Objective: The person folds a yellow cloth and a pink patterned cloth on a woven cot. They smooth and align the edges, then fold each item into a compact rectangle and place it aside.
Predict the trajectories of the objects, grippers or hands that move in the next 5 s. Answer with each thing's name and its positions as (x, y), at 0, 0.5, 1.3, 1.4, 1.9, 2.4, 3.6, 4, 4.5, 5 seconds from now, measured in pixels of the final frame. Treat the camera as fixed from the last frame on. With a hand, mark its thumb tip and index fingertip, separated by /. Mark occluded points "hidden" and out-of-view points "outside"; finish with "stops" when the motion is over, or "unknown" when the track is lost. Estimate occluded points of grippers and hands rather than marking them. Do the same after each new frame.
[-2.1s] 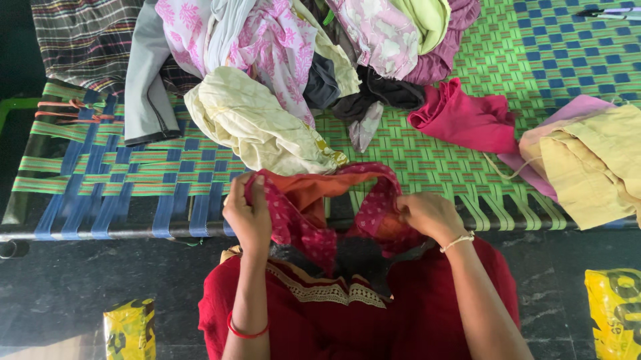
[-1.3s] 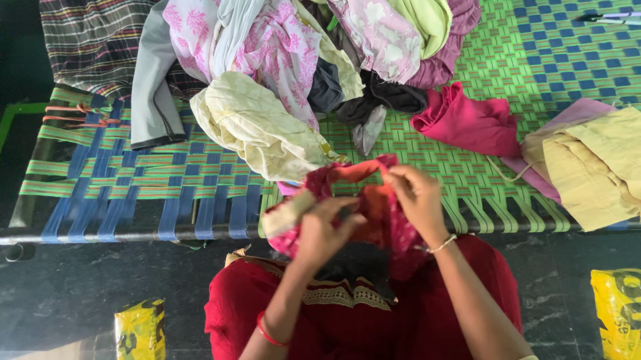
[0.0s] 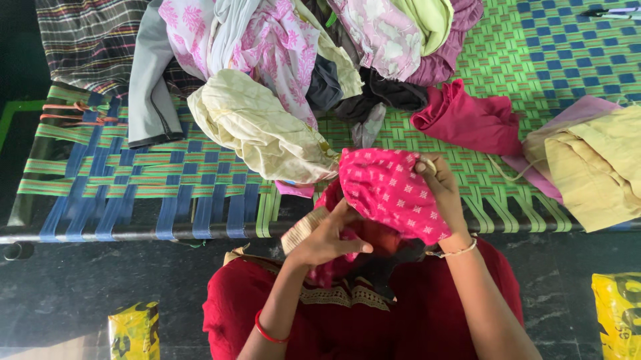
pink patterned blouse: (369, 205) (374, 230) (354, 216) (354, 217) (354, 224) (352, 217) (356, 207) (349, 214) (344, 219) (340, 210)
left hand: (369, 248)/(366, 193) (341, 303)/(345, 280) (337, 209)/(348, 195) (341, 207)/(351, 202) (337, 206)/(320, 189) (332, 201)/(323, 180) (327, 195)/(329, 186) (315, 193)/(316, 182) (311, 194)/(313, 183) (296, 189)/(296, 177)
right hand: (419, 168)/(417, 166) (438, 165)/(436, 159) (411, 178)/(416, 143) (418, 179)/(417, 153) (415, 195)/(398, 175) (413, 184)/(408, 174) (431, 165)/(431, 139) (396, 198)/(391, 181) (366, 189)/(360, 167) (392, 167)/(397, 148)

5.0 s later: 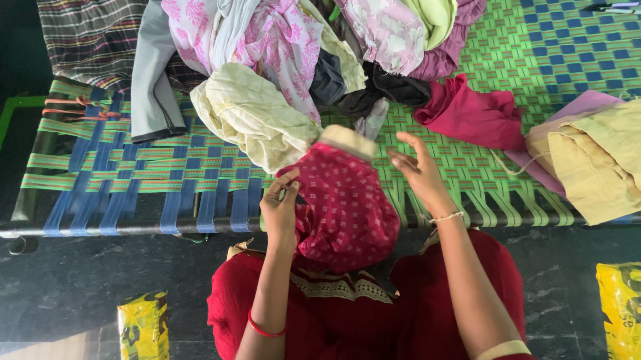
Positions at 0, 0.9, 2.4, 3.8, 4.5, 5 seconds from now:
pink patterned blouse: (340, 205) (341, 223) (372, 245) (346, 250) (411, 169) (393, 183)
left hand: (297, 184)/(297, 172) (319, 201)/(322, 195) (330, 222)/(327, 216) (346, 214)/(348, 185) (342, 193)/(344, 193) (396, 214)/(365, 190)
right hand: (393, 162)/(397, 143) (388, 191)/(393, 195) (429, 210)/(432, 205) (358, 219)/(359, 209) (457, 151)/(463, 143) (414, 150)/(420, 143)

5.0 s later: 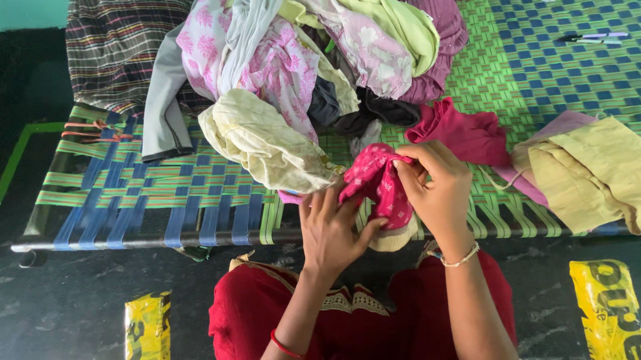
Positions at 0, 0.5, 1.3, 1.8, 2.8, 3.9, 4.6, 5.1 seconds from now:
pink patterned blouse: (381, 190) (376, 178) (381, 205) (442, 196) (397, 200) (375, 185) (374, 172) (378, 198)
left hand: (385, 220)/(357, 198) (334, 202)/(328, 191) (348, 154)/(336, 126) (400, 231)/(401, 223) (316, 175)/(324, 165) (348, 204)/(323, 178) (330, 184)/(322, 180) (381, 268)/(386, 255)
right hand: (398, 160)/(403, 153) (409, 150)/(410, 144) (398, 166)/(407, 149) (510, 157)/(492, 143) (513, 140)/(506, 125) (417, 158)/(440, 140) (459, 146)/(463, 141) (490, 154)/(496, 152)

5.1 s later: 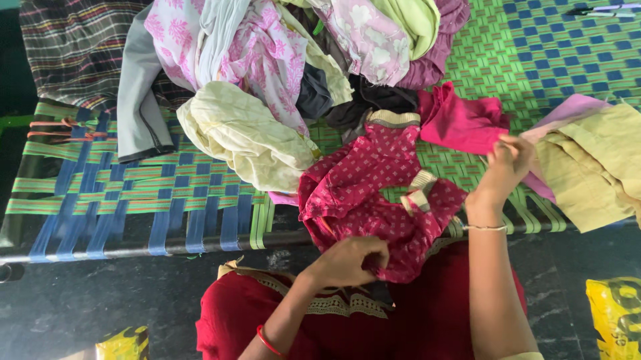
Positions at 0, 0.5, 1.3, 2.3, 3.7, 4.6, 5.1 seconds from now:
pink patterned blouse: (373, 200) (372, 201) (377, 208) (358, 204) (348, 188) (355, 192) (349, 190)
left hand: (376, 276)/(382, 262) (329, 208)/(319, 181) (345, 203)/(343, 188) (292, 173)/(281, 165) (298, 182)/(271, 151) (315, 188)/(318, 163) (318, 189)/(308, 155)
right hand: (496, 146)/(503, 144) (364, 217)/(360, 177) (383, 213)/(370, 204) (389, 148)/(411, 125) (391, 158)/(396, 138) (357, 163)/(357, 176) (371, 159)/(352, 156)

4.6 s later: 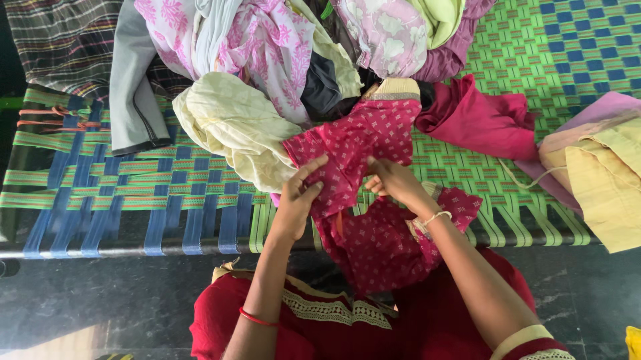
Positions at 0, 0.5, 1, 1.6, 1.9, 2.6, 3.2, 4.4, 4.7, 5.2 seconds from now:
pink patterned blouse: (366, 190) (360, 189) (365, 192) (367, 195) (365, 197) (381, 256) (370, 240) (355, 177) (353, 174) (350, 179)
left hand: (323, 187)/(327, 159) (327, 189)/(317, 150) (308, 204)/(313, 179) (322, 211)/(314, 207) (356, 262)/(337, 244) (368, 313)/(369, 293) (334, 324)/(350, 292) (312, 174)/(299, 169) (303, 184)/(297, 178) (308, 186)/(307, 180)
right hand: (369, 159)/(368, 171) (385, 156)/(364, 150) (368, 181)/(380, 165) (447, 188)/(466, 169) (449, 200)/(459, 180) (523, 219)/(514, 208) (490, 218)/(492, 204) (421, 121)/(435, 109) (418, 121)/(434, 109) (400, 114)/(415, 107)

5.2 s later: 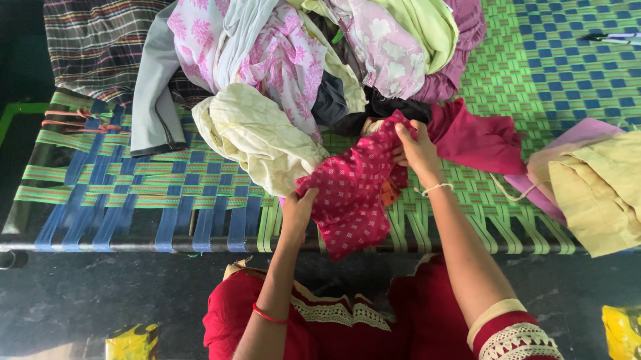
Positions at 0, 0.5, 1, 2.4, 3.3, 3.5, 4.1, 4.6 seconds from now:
pink patterned blouse: (353, 185) (350, 190) (355, 188) (346, 186) (388, 199) (389, 198) (380, 204) (381, 204)
left hand: (314, 189)/(312, 185) (316, 194)/(316, 190) (316, 193)/(315, 187) (302, 186)/(296, 180) (329, 205)/(309, 190) (319, 201)/(299, 179) (328, 217)/(328, 200) (341, 227)/(327, 201)
right hand: (399, 128)/(412, 123) (390, 140)/(407, 130) (402, 138)/(404, 131) (397, 157)/(402, 158) (358, 247)/(355, 242) (355, 250)/(352, 240) (381, 187)/(384, 181) (396, 169)/(414, 152)

